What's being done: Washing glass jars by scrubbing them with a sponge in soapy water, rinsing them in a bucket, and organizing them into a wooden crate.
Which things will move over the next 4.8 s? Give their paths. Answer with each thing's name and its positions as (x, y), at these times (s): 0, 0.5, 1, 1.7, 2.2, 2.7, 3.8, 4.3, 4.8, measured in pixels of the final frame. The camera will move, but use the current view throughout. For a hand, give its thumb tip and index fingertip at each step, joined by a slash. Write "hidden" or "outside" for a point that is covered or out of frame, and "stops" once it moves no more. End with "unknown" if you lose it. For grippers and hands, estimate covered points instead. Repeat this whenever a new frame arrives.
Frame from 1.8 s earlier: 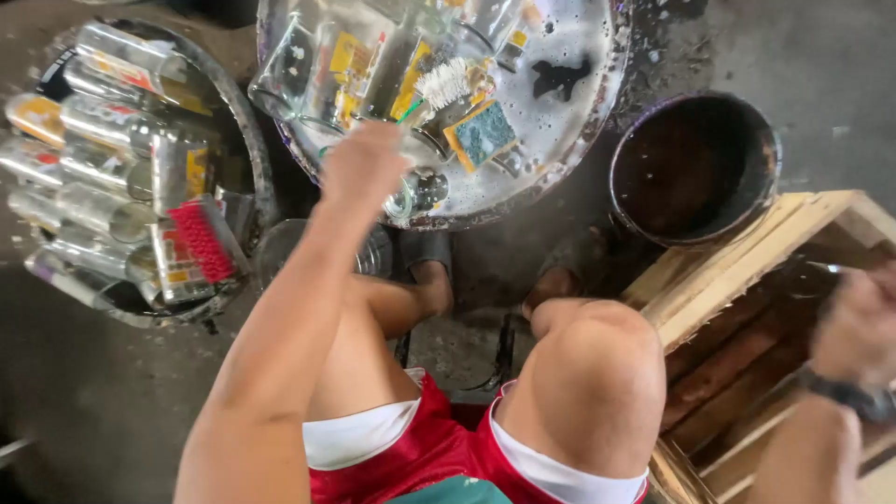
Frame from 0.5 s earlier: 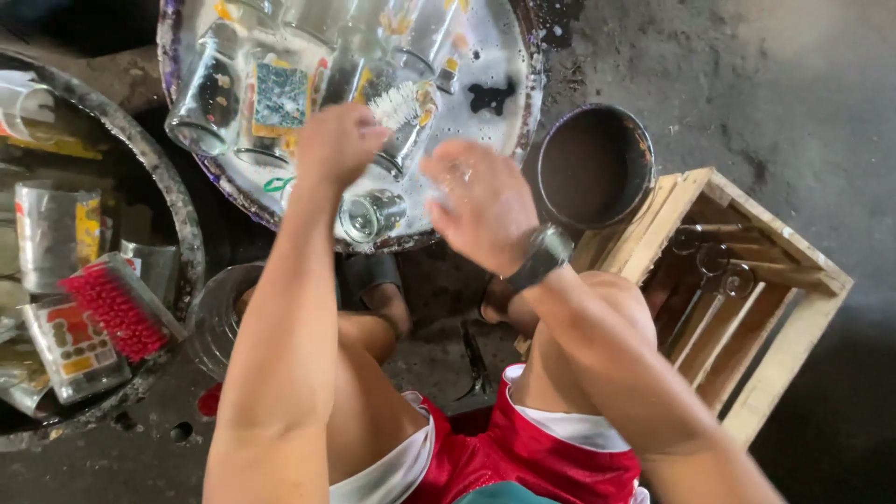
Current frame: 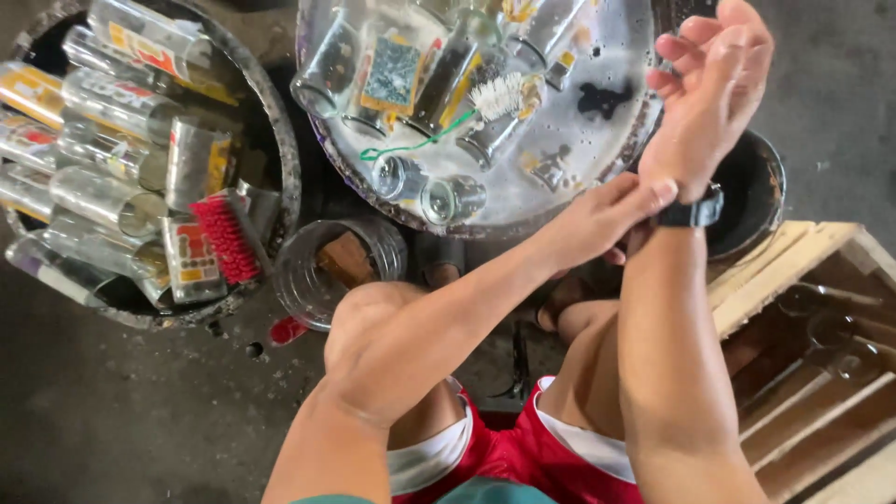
white bottle brush with green wire handle: (476, 111) (476, 111) (472, 102) (417, 74) (430, 72) (447, 93) (401, 57) stops
clear glass jar: (497, 129) (497, 129) (497, 129) (497, 129) (497, 129) hidden (500, 119) (516, 119) (549, 130)
dark steel wool scourer: hidden hidden hidden hidden hidden hidden (443, 63) (435, 65) (480, 95)
left hand: (668, 186)/(656, 215) (687, 179)/(681, 175) (437, 129)/(437, 144) (392, 112)/(396, 118) (400, 107)/(405, 117) (415, 117)/(421, 126) (460, 82)/(436, 62) (447, 87)/(420, 66) (484, 114)/(455, 102)
right hand: (744, 36)/(718, 13) (766, 22)/outside (512, 116)/(523, 105) (480, 139)/(479, 116) (464, 129)/(469, 106) (465, 112)/(529, 115) (493, 102)/(507, 103) (474, 109)/(532, 121) (558, 124)/(548, 134)

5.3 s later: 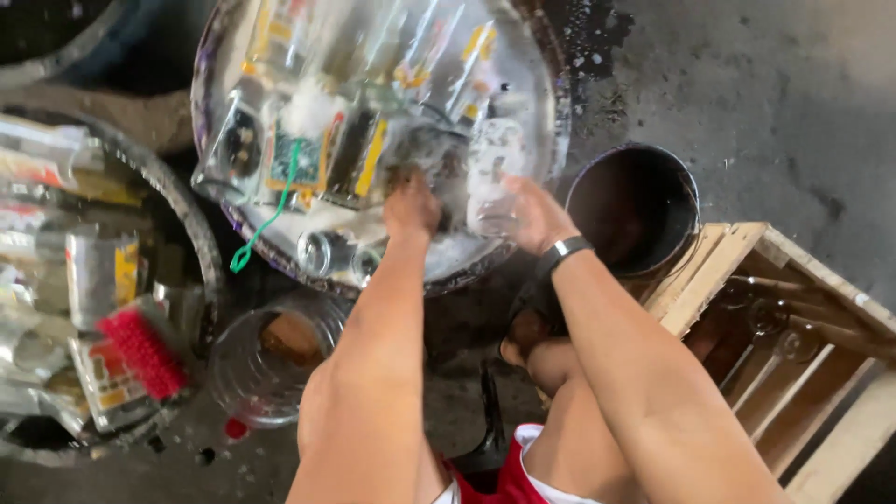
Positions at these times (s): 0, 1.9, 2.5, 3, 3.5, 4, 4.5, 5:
clear glass jar: (494, 175) (485, 182) (493, 182) (486, 178) (475, 183) (465, 180) (475, 142) (508, 147)
dark steel wool scourer: (424, 171) (439, 133) (498, 231) (484, 193) (471, 157) (413, 125) (476, 183) (470, 172)
left hand: (424, 194)/(420, 182) (441, 154)/(437, 130) (491, 241)/(499, 214) (491, 203)/(487, 172) (429, 175)/(468, 152) (427, 147)/(407, 107) (462, 193)/(477, 192) (471, 193)/(479, 188)
right hand: (507, 171)/(491, 175) (512, 221)/(503, 163) (516, 155)/(472, 142) (497, 170)/(453, 152) (495, 169)/(450, 162) (498, 167)/(454, 154) (501, 136)/(464, 112) (528, 126)/(489, 130)

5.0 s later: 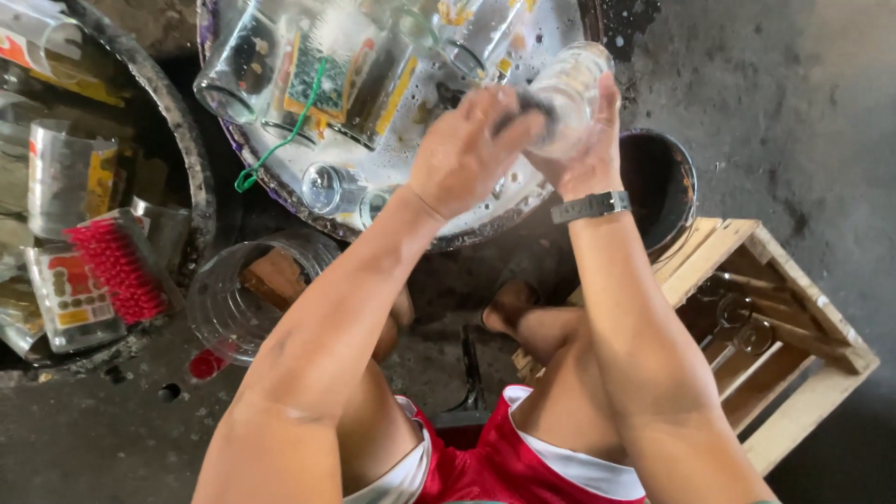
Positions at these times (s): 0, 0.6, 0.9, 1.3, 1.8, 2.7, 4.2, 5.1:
white bottle brush with green wire handle: (326, 56) (326, 56) (326, 56) (326, 56) (309, 25) (454, 122) (562, 152) (582, 103)
clear glass jar: (566, 98) (550, 105) (567, 56) (609, 97) (647, 84) (636, 94) (635, 66) (626, 65)
left hand: (523, 140)/(538, 132) (528, 127)/(525, 88) (575, 130)/(518, 32) (452, 113)/(439, 56) (278, 111)/(284, 113) (378, 177)/(374, 203) (509, 251)/(489, 256) (532, 223)/(520, 224)
right hand: (603, 74)/(541, 81) (543, 106)/(558, 88) (567, 128)/(552, 125) (673, 65)/(586, 43) (730, 51)/(639, 38) (733, 69)/(660, 83) (747, 37)/(668, 33) (727, 41)/(636, 36)

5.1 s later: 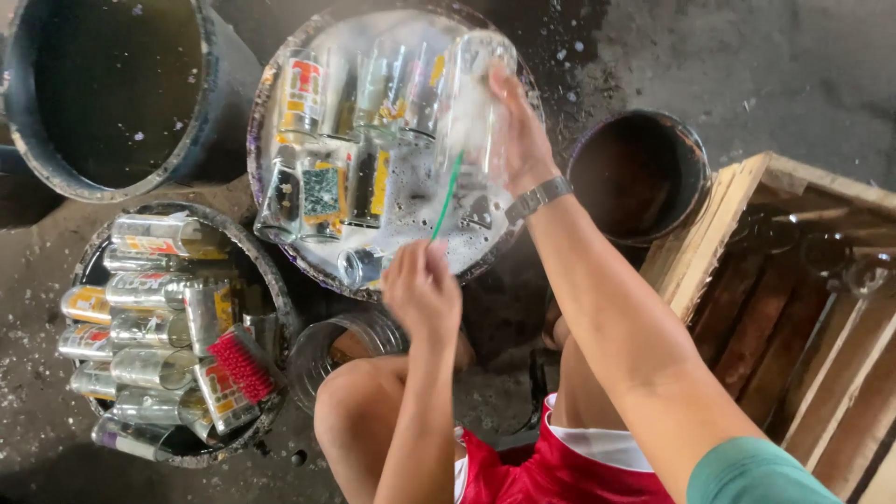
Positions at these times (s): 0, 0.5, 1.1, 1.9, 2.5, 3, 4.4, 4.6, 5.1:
white bottle brush with green wire handle: (461, 147) (465, 168) (470, 127) (475, 215) (479, 217) (479, 215) (464, 133) (468, 164) (471, 139)
clear glass jar: (476, 109) (481, 108) (481, 110) (499, 94) (500, 104) (501, 105) (480, 98) (493, 94) (493, 100)
left hand: (436, 250)/(441, 252) (438, 268)/(447, 270) (451, 239)/(461, 244) (438, 317)/(457, 311) (451, 316)/(462, 310) (451, 311)/(465, 305) (447, 239)/(467, 241) (436, 271)/(456, 274) (431, 250)/(439, 229)
right hand: (504, 73)/(496, 79) (505, 72)/(482, 66) (509, 72)/(477, 61) (546, 54)/(490, 35) (532, 49)/(526, 43) (534, 51)/(509, 41) (515, 66)/(504, 64) (538, 60)/(519, 41) (530, 68)/(521, 49)

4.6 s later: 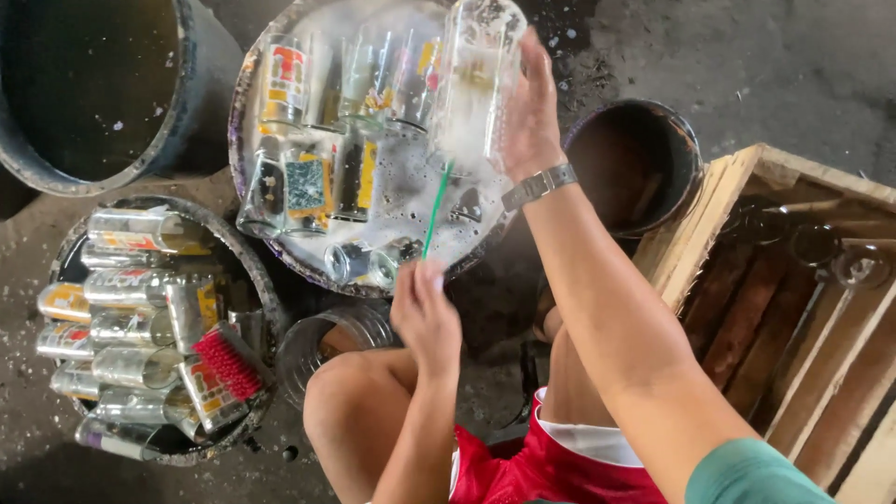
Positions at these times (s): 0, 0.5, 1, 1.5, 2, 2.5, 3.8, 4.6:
white bottle brush with green wire handle: (451, 158) (456, 131) (453, 122) (448, 127) (451, 128) (458, 121) (465, 102) (450, 170)
clear glass jar: (476, 84) (476, 90) (467, 103) (455, 112) (461, 103) (463, 93) (488, 66) (494, 84)
left hand: (420, 270)/(442, 272) (415, 248)/(424, 226) (432, 228)/(452, 232) (408, 225)/(412, 228) (419, 222)/(413, 219) (427, 223)/(425, 223) (435, 211)/(441, 201) (413, 277)/(436, 281)
right hand: (523, 47)/(503, 27) (513, 56)/(506, 36) (503, 69)/(465, 46) (473, 69)/(478, 55) (501, 52)/(478, 47) (512, 52)/(445, 44) (522, 44)/(534, 32) (536, 36)/(512, 15)

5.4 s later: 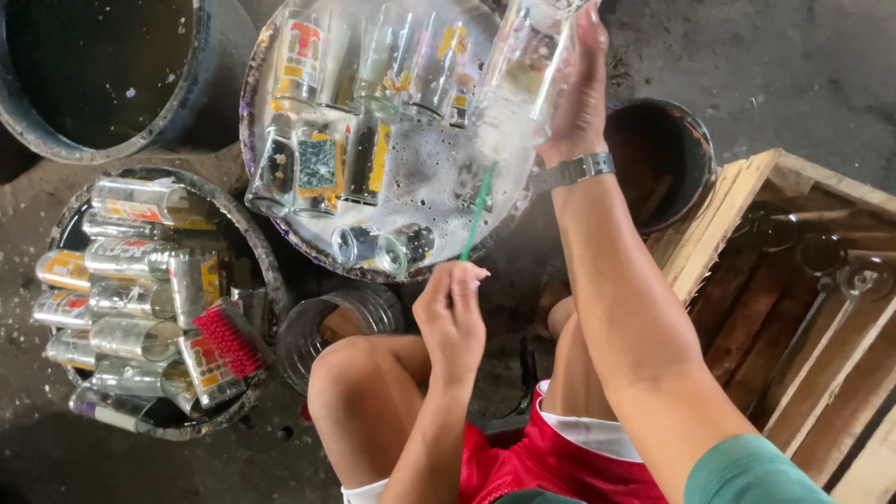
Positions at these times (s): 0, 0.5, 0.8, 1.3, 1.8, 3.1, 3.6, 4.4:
white bottle brush with green wire handle: (493, 160) (491, 154) (488, 207) (464, 200) (482, 183) (482, 183) (372, 200) (397, 205)
clear glass jar: (529, 70) (524, 75) (527, 69) (539, 67) (528, 74) (525, 67) (510, 74) (542, 94)
left hand: (460, 272)/(483, 282) (459, 266)/(479, 275) (456, 300)/(474, 308) (455, 296)/(478, 313) (451, 286)/(471, 299) (461, 285)/(478, 301) (325, 236)/(328, 258) (451, 201)/(449, 201)
right hand: (580, 25)/(578, 6) (573, 30)/(563, 6) (595, 28)/outside (611, 41)/(636, 4) (591, 40)/(540, 2) (570, 30)/(539, 13) (502, 57)/(542, 43) (535, 71)/(584, 80)

